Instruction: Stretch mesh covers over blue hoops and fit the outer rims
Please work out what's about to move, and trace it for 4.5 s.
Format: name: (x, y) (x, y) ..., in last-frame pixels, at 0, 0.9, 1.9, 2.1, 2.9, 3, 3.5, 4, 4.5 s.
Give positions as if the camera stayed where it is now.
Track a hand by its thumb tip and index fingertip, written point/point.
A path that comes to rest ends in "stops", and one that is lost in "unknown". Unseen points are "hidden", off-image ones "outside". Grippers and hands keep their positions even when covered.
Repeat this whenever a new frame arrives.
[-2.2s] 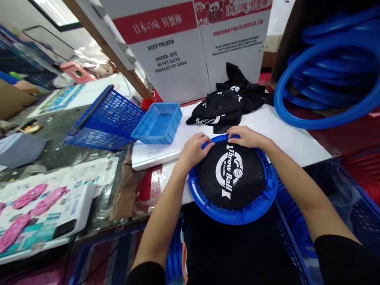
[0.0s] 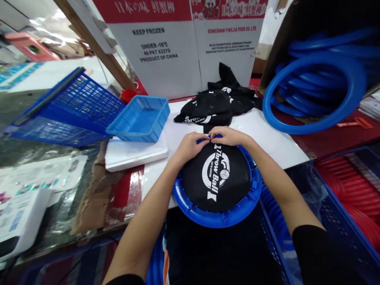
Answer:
blue hoop with black Throw Ball mesh: (217, 180) (218, 180) (218, 171) (222, 175) (223, 170) (222, 171) (221, 177) stops
left hand: (208, 141)/(212, 141) (204, 141)/(209, 142) (194, 146)/(198, 143) (195, 152)/(195, 150) (196, 153)/(192, 159) (200, 148)/(197, 150) (200, 146)/(200, 149) (200, 142)/(200, 145) (200, 142)/(197, 146)
right hand: (212, 141)/(211, 141) (210, 139)/(210, 141) (225, 133)/(220, 134) (226, 135)/(222, 136) (226, 145)/(221, 140) (223, 148)/(217, 142) (218, 139)/(217, 140) (218, 135)/(218, 139) (218, 135)/(218, 140)

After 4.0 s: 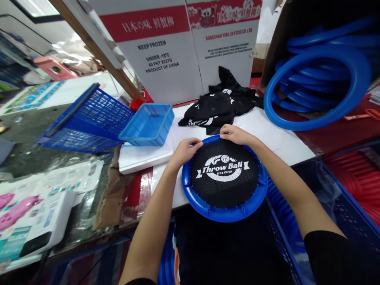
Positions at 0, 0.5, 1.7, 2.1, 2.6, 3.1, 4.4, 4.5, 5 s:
blue hoop with black Throw Ball mesh: (224, 177) (225, 176) (227, 177) (228, 178) (228, 177) (226, 177) (225, 177) (225, 177) (221, 169)
left hand: (203, 143)/(203, 147) (203, 143)/(201, 148) (202, 143)/(202, 148) (203, 143)/(202, 147) (203, 143)/(203, 146) (211, 148)/(212, 145) (208, 142)/(206, 141) (207, 142)/(208, 141) (200, 143)/(201, 143)
right hand: (220, 136)/(221, 139) (220, 136)/(220, 140) (216, 149)/(208, 146) (216, 151)/(211, 148) (217, 153)/(212, 149) (215, 146)/(215, 146) (213, 138)/(212, 141) (212, 138)/(212, 141) (229, 134)/(227, 135)

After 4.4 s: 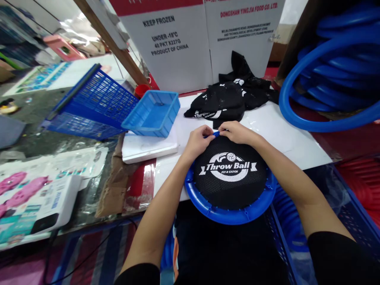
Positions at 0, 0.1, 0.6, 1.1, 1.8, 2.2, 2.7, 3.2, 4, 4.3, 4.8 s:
blue hoop with black Throw Ball mesh: (229, 174) (229, 175) (226, 166) (228, 170) (230, 181) (229, 177) stops
left hand: (214, 136)/(212, 135) (212, 136)/(214, 136) (206, 137)/(207, 137) (216, 145)/(219, 140) (215, 145)/(216, 147) (213, 137)/(213, 139) (212, 136)/(212, 139) (212, 137)/(211, 140) (215, 139)/(219, 138) (214, 139)/(218, 140) (215, 143)/(217, 142)
right hand: (220, 133)/(218, 136) (219, 133)/(218, 136) (237, 130)/(235, 131) (228, 153)/(217, 141) (231, 144)/(231, 144) (227, 137)/(225, 137) (226, 135)/(225, 138) (227, 135)/(227, 138) (218, 137)/(218, 138) (220, 137)/(218, 139) (226, 144)/(223, 143)

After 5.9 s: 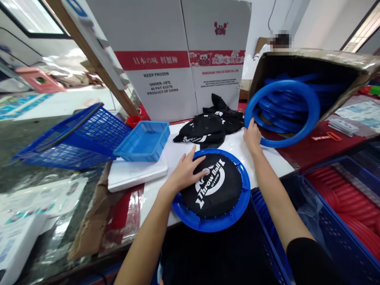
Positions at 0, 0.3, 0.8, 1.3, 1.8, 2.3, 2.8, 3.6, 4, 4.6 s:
blue hoop with black Throw Ball mesh: (211, 188) (210, 188) (208, 188) (200, 194) (201, 215) (191, 219) (197, 216) (198, 210) (199, 211) (207, 203)
blue outer rim ring: (281, 113) (249, 116) (226, 131) (222, 140) (186, 212) (187, 216) (201, 205) (206, 196) (207, 196) (210, 195)
left hand: (207, 170)/(205, 158) (152, 262)/(170, 257) (223, 226)/(222, 217) (221, 226)/(204, 208) (220, 236)/(200, 207) (220, 243)/(197, 203) (225, 242)/(206, 208) (238, 238)/(215, 215) (237, 238)/(214, 214) (238, 229)/(219, 208)
right hand: (246, 130)/(253, 120) (220, 139)/(224, 123) (226, 149)/(225, 140) (237, 161)/(229, 150) (230, 207)/(207, 198) (233, 237)/(204, 232) (246, 234)/(222, 225) (254, 236)/(234, 215) (253, 235)/(232, 218) (251, 228)/(228, 218)

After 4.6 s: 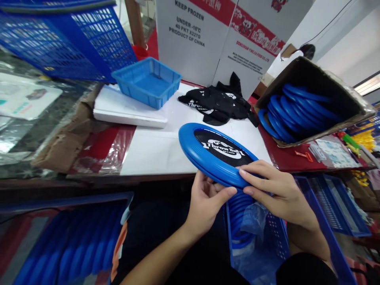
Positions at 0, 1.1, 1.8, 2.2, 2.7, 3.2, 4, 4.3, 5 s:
left hand: (237, 186)/(221, 168) (243, 190)/(222, 168) (239, 184)/(220, 160) (236, 180)/(218, 164) (236, 184)/(218, 166) (239, 186)/(219, 165) (240, 186)/(219, 167) (246, 189)/(223, 169) (242, 191)/(222, 171)
right hand: (246, 189)/(235, 173) (250, 189)/(243, 175) (250, 187)/(242, 172) (250, 183)/(241, 170) (249, 186)/(241, 173) (250, 187)/(244, 172) (252, 188)/(245, 173) (256, 190)/(252, 175) (254, 191)/(247, 176)

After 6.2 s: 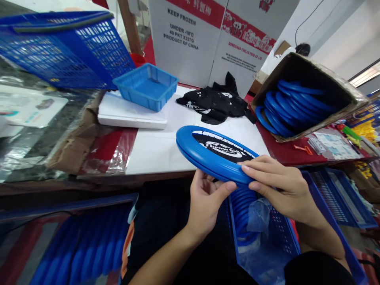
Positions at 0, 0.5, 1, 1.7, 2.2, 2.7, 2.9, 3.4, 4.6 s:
blue hoop with black Throw Ball mesh: (220, 154) (222, 154) (223, 156) (223, 158) (212, 165) (210, 168) (209, 166) (208, 165) hidden
blue outer rim ring: (220, 151) (222, 152) (223, 156) (223, 158) (212, 165) (210, 168) (209, 166) (208, 165) hidden
left hand: (236, 180)/(220, 166) (237, 179)/(222, 167) (223, 179)/(211, 175) (222, 176)/(213, 179) (205, 186)/(195, 184) (197, 187)/(187, 184) (195, 185)/(184, 182) (187, 176)/(183, 173) unknown
right hand: (248, 183)/(240, 168) (250, 184)/(242, 168) (234, 189)/(225, 180) (225, 201)/(221, 189) (241, 183)/(248, 173) (242, 182)/(237, 181) (241, 181)/(237, 180) (235, 184)/(230, 177) (250, 189)/(271, 169)

